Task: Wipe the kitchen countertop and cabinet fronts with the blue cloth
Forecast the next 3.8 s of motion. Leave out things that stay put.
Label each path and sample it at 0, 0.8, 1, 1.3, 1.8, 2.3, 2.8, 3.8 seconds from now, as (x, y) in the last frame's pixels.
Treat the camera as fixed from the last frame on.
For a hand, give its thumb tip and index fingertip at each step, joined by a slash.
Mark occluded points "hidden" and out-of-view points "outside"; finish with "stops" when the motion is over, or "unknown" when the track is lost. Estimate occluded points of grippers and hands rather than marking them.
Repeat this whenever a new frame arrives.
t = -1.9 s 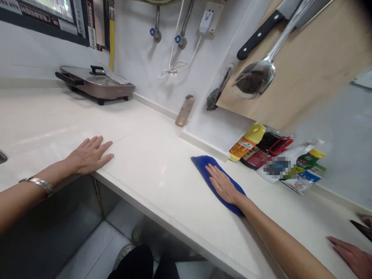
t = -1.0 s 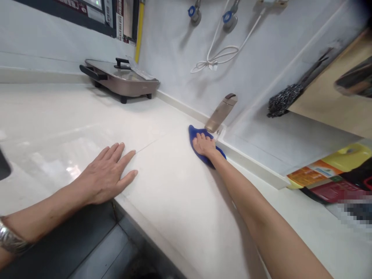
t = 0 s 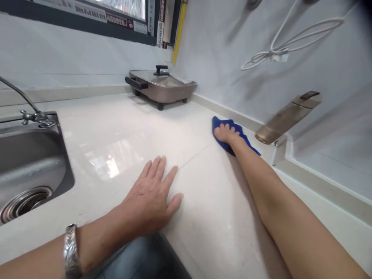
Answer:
blue cloth: (231, 135) (156, 170) (189, 206) (240, 260) (190, 208) (59, 257) hidden hidden
left hand: (183, 195)/(177, 168) (146, 250)/(169, 249) outside/(54, 232) unknown
right hand: (218, 128)/(221, 128) (140, 180)/(133, 163) (169, 220)/(159, 190) (211, 268)/(195, 221) (156, 212)/(160, 182) outside/(10, 245) unknown

